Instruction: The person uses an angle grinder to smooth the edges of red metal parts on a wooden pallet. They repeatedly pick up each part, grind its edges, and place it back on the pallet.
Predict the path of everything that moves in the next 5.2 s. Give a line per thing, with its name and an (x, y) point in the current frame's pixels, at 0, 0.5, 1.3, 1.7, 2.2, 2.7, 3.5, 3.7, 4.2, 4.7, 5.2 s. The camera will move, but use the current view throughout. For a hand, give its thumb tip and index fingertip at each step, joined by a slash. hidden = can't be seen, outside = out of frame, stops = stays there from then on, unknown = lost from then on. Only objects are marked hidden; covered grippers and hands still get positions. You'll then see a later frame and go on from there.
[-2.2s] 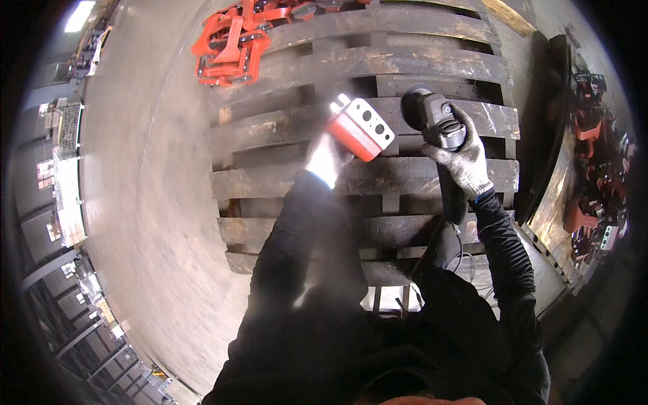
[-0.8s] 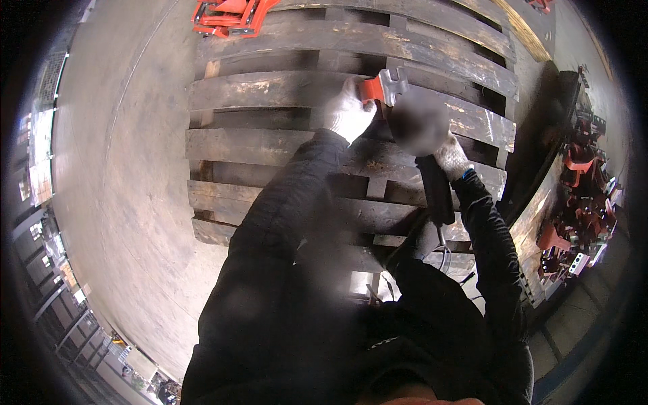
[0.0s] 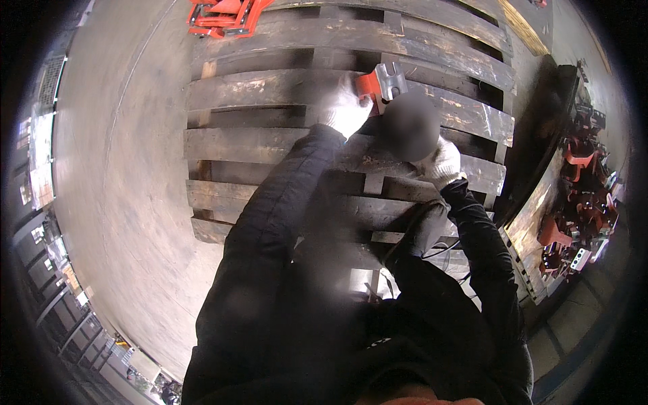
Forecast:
black angle grinder: (423, 157) (427, 155) (425, 163) (428, 161) (427, 146) (424, 137) (422, 124) (432, 150) (442, 184) (443, 186) (442, 177)
red metal bracket: (380, 87) (389, 82) (388, 84) (387, 82) (383, 83) (384, 84) (371, 92) (371, 91) (352, 98) hidden hidden
left hand: (372, 97)/(344, 69) (375, 98)/(361, 81) (376, 98)/(357, 81) (374, 99)/(360, 82) (373, 99)/(361, 83) (374, 100)/(361, 84) (362, 107)/(353, 92) (364, 103)/(351, 88) (344, 90)/(327, 78) (607, 149)/(604, 134) (312, 35)/(311, 28)
right hand: (408, 154)/(419, 117) (391, 114)/(404, 84) (408, 159)/(423, 124) (404, 139)/(419, 107) (400, 121)/(417, 86) (385, 106)/(399, 73) (402, 97)/(409, 85) (417, 123)/(419, 104) (435, 177)/(450, 153) (433, 184)/(449, 148) (439, 176)/(457, 144)

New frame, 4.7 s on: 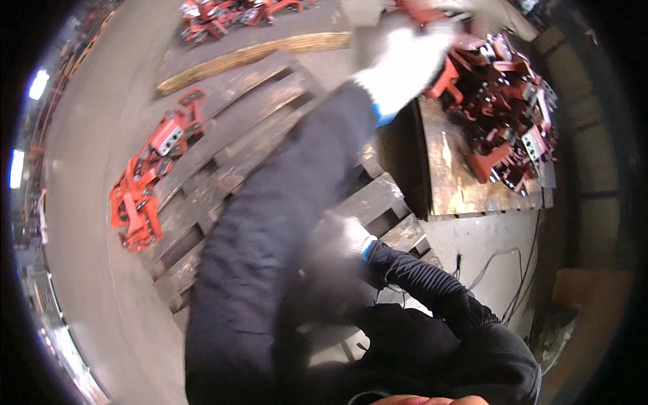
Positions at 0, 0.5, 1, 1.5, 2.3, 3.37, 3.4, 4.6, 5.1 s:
black angle grinder: (329, 248) (318, 246) (313, 239) (299, 228) (307, 228) (261, 214) (262, 213) (253, 230) (248, 227)
red metal bracket: (134, 211) (134, 211) (134, 211) (130, 220) (146, 233) (247, 228) (246, 229) (252, 213) (248, 216)
left hand: (388, 58)/(380, 49) (178, 234)/(175, 228) (186, 255)/(168, 256) (137, 224)/(124, 225) (155, 233)/(148, 229) (249, 238)/(240, 231) (249, 238)/(240, 231) (257, 228)/(245, 226) (255, 229)/(245, 227)
right hand: (317, 256)/(311, 218) (312, 249)/(309, 213) (299, 252)/(299, 214) (292, 240)/(291, 203) (297, 235)/(298, 197) (238, 208)/(238, 206) (240, 208)/(238, 207) (240, 248)/(232, 202) (233, 243)/(223, 200)

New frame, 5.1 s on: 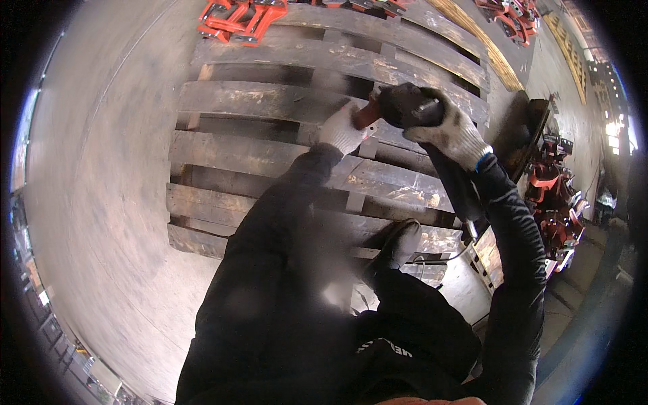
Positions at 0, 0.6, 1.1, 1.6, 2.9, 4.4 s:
black angle grinder: (430, 137) (453, 182) (432, 172) (421, 160) (406, 150) (419, 167)
red metal bracket: (369, 111) (366, 113) (336, 126) (371, 169) (390, 171) (349, 146)
left hand: (368, 128)/(360, 117) (362, 125)/(335, 110) (341, 117)/(316, 113) (369, 144)/(366, 160) (374, 150)/(383, 157) (348, 145)/(329, 129)
right hand: (409, 133)/(424, 93) (439, 178)/(457, 145) (418, 169)/(442, 136) (409, 155)/(430, 125) (398, 171)/(416, 137) (410, 156)/(431, 130)

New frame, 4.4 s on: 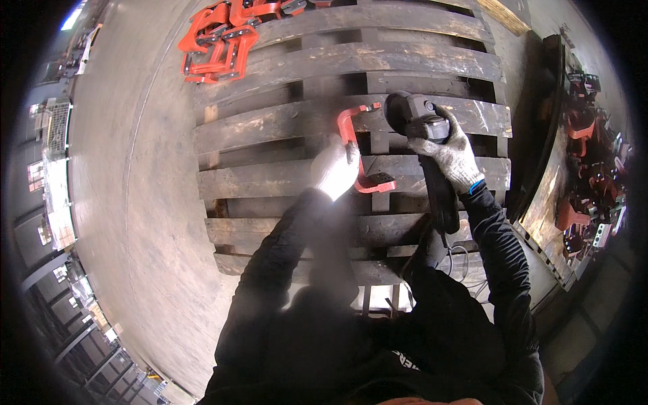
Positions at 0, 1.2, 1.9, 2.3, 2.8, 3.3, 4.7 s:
black angle grinder: (429, 152) (429, 155) (438, 159) (420, 125) (425, 133) (433, 174) (413, 139)
red metal bracket: (356, 148) (358, 150) (363, 103) (366, 112) (378, 106) (372, 111) (385, 103)
left hand: (353, 148)/(332, 135) (354, 148)/(337, 143) (354, 116)/(322, 100) (360, 126)/(337, 106) (364, 122)/(351, 106) (365, 120)/(336, 100) (372, 120)/(353, 104)
right hand: (414, 143)/(433, 106) (420, 143)/(431, 118) (423, 152)/(438, 116) (391, 119)/(394, 81) (405, 120)/(402, 95) (419, 166)/(423, 140) (390, 135)/(401, 101)

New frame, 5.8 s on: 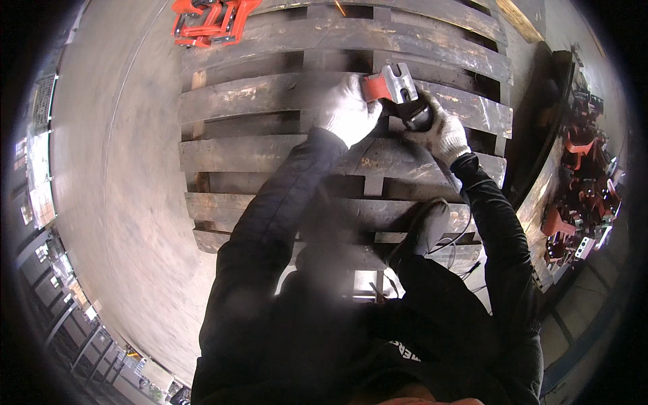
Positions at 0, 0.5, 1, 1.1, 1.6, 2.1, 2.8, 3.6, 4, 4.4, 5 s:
black angle grinder: (423, 130) (421, 112) (422, 119) (425, 113) (444, 154) (427, 148) (430, 144) (423, 130) (416, 118) (416, 141) (415, 138)
red metal bracket: (388, 86) (388, 88) (386, 89) (378, 90) (344, 79) (334, 92) (346, 107) (348, 90) (348, 92) (340, 84) (324, 90)
left hand: (374, 101)/(358, 81) (373, 103)/(357, 83) (372, 104)/(358, 87) (370, 103)/(360, 90) (342, 74)/(317, 78) (325, 80)/(333, 93) (321, 86)/(335, 84) (322, 77)/(342, 69) (330, 88)/(343, 79) (318, 82)/(330, 74) (313, 91)/(326, 84)
right hand: (406, 133)/(420, 91) (398, 110)/(414, 73) (399, 110)/(413, 74) (408, 111)/(426, 78) (428, 153)/(452, 118) (412, 163)/(436, 111) (422, 142)/(435, 101) (405, 140)/(434, 89) (393, 130)/(422, 79) (401, 153)/(424, 104) (404, 164)/(424, 107)

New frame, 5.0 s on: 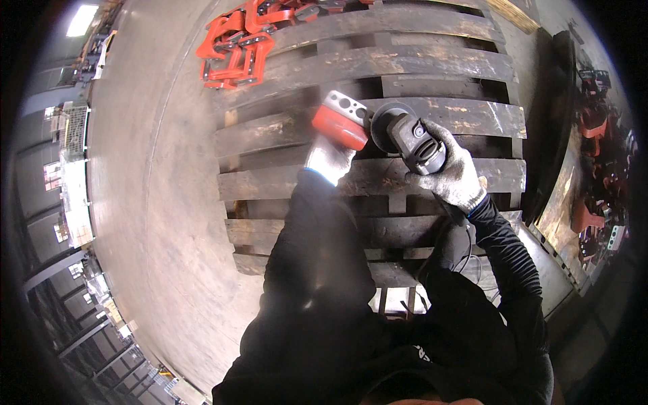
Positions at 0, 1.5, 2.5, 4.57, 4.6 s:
black angle grinder: (420, 152) (466, 192) (470, 174) (483, 163) (483, 165)
red metal bracket: (341, 119) (324, 125) hidden hidden hidden
left hand: (331, 121)/(342, 114) (306, 120)/(313, 114) (434, 8)/(423, 1) (304, 113)/(294, 109) (307, 113)/(300, 111)
right hand: (412, 178)/(426, 121) (448, 195)/(461, 155) (463, 176)/(474, 140) (471, 163)/(491, 131) (472, 165)/(492, 133)

